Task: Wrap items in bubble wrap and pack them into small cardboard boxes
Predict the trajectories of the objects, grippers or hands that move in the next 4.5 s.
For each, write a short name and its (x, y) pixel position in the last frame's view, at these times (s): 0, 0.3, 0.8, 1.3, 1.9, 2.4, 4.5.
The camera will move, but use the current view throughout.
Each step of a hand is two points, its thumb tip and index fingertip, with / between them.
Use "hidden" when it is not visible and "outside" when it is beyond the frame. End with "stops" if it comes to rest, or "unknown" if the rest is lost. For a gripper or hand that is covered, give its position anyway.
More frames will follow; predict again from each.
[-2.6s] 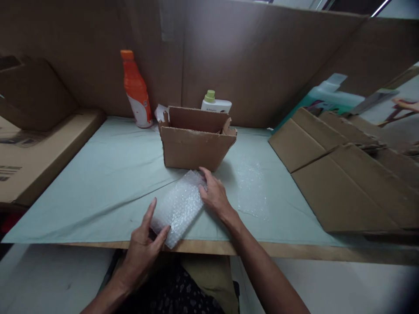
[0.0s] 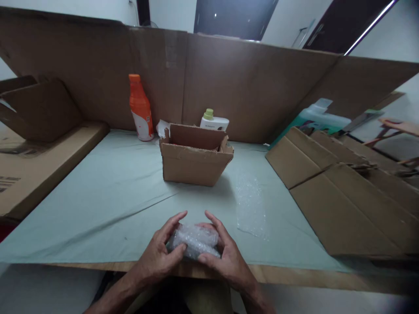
bubble wrap strip: (194, 241) (207, 231) (232, 147) (192, 158) (191, 156) (196, 158) (181, 175)
small cardboard box with red packets: (195, 158) (195, 158) (193, 157) (194, 157) (197, 158) (197, 158) (179, 177)
left hand: (182, 244)/(184, 214) (185, 169)/(186, 141) (176, 168)/(185, 168) (176, 159)/(184, 159) (176, 158)/(185, 158) (176, 159)/(185, 159) (156, 209)/(139, 166)
right hand: (199, 255)/(204, 215) (212, 232)/(214, 229) (237, 147)/(240, 136) (198, 165)/(199, 164) (199, 159)/(197, 157) (202, 154)/(201, 150) (194, 190)/(200, 178)

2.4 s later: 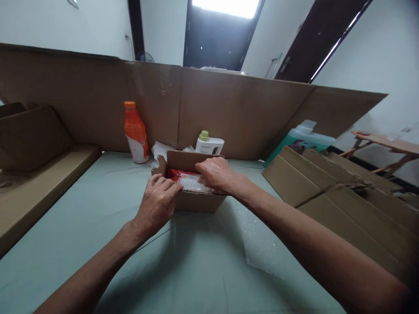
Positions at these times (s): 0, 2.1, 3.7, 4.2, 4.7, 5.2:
bubble wrap strip: (194, 183) (179, 205) hidden hidden hidden hidden
small cardboard box with red packets: (195, 188) (171, 211) hidden (55, 145) stops
bubble wrap strip: hidden (166, 152) (166, 152) (166, 152) (166, 153) (185, 191)
left hand: (173, 190)/(183, 188) (151, 252)/(131, 198) unknown
right hand: (199, 179)/(198, 175) (193, 221)/(199, 206) (133, 238)/(127, 229) (167, 246)/(162, 242) (175, 168)/(168, 161) (196, 208)/(193, 198)

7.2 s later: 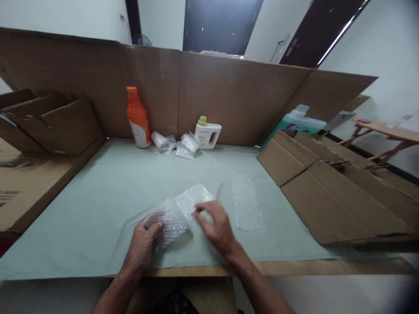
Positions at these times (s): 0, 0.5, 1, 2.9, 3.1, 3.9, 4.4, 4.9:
bubble wrap strip: (180, 215) (178, 196) (190, 196) (187, 211) (187, 211) (187, 211) (187, 211) (183, 215)
small cardboard box with cracker packet: (331, 202) (331, 202) (331, 202) hidden (269, 202) (193, 157) (181, 148) (181, 149)
thin clear bubble wrap sheet: (247, 202) (247, 202) (247, 202) (247, 202) (247, 202) hidden hidden (232, 176)
left hand: (166, 220)/(166, 213) (144, 196)/(142, 188) (163, 204)/(163, 190) (181, 231)/(181, 217) (188, 218)/(191, 200) (171, 169)/(168, 162) (164, 171)/(158, 158) (144, 210)/(143, 212)
right hand: (191, 213)/(190, 208) (224, 193)/(223, 196) (279, 200)/(282, 192) unknown

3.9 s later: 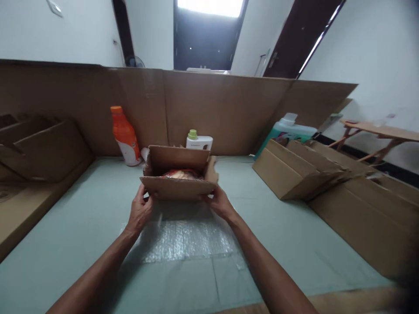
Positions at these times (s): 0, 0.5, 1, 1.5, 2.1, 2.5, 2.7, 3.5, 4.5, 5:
bubble wrap strip: (183, 240) (183, 240) (172, 246) (169, 279) (169, 257) (173, 243) (170, 243) (170, 270) (173, 275) (183, 268)
small cardboard box with cracker packet: (179, 177) (167, 167) (167, 169) (167, 169) (167, 169) (167, 169) (167, 169) (167, 169) (167, 169) (172, 165)
left hand: (158, 190)/(155, 181) (152, 190)/(146, 176) (128, 240)/(127, 242) outside/(144, 306) (148, 304)/(155, 303) (152, 267)/(154, 246) (153, 268)/(155, 247) (157, 291)/(162, 268) (161, 267)/(164, 243) (161, 162)/(164, 152)
right hand: (199, 194)/(201, 179) (197, 184)/(200, 171) (219, 177)/(217, 173) (184, 255)/(182, 236) outside/(192, 271) (187, 273)/(190, 248) (177, 298)/(170, 278) (180, 288)/(173, 275) (178, 273)/(180, 261) (189, 269)/(186, 260)

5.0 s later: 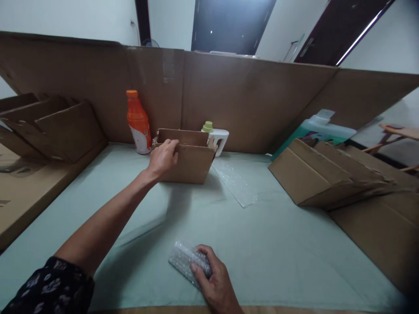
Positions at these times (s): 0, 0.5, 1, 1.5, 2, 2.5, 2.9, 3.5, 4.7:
bubble wrap strip: (190, 263) (231, 233) (192, 184) (166, 153) (166, 168) (169, 194) (208, 200) (207, 215) (200, 201)
small cardboard box with cracker packet: (185, 158) (182, 175) (182, 176) (181, 169) (185, 182) (179, 199) (192, 203) (189, 210) (173, 215)
left hand: (175, 153)/(179, 143) (167, 187)/(173, 187) (166, 188)/(174, 188) (152, 174)/(144, 151) (161, 195)/(145, 170) (144, 223)/(133, 196) outside/(205, 275) (159, 212)/(157, 195) (135, 252)/(134, 207)
right hand: (196, 264)/(193, 255) (238, 234)/(235, 226) (162, 166)/(163, 169) (234, 162)/(231, 158) (200, 188)/(205, 179) (205, 191)/(205, 183) (231, 178)/(222, 183) (223, 249)/(228, 219) (201, 232)/(203, 212)

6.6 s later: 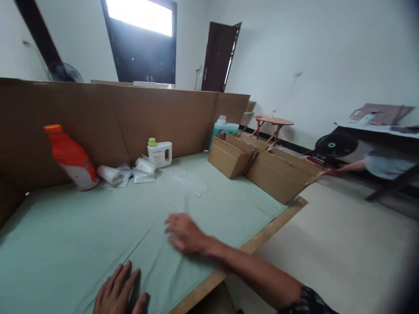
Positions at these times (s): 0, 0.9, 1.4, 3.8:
small cardboard box with red snack bag: (232, 155) (226, 197) (171, 223) (161, 175)
thin clear bubble wrap sheet: (185, 178) (185, 178) (185, 178) (140, 242)
small bubble wrap roll: (110, 175) (110, 175) (110, 175) (108, 167)
left hand: (134, 290)/(135, 270) (145, 292)/(143, 263) (147, 254)/(135, 240) (102, 169)/(105, 164)
right hand: (171, 238)/(168, 232) (246, 197)/(243, 199) (210, 221)/(218, 192) (158, 225)/(152, 227)

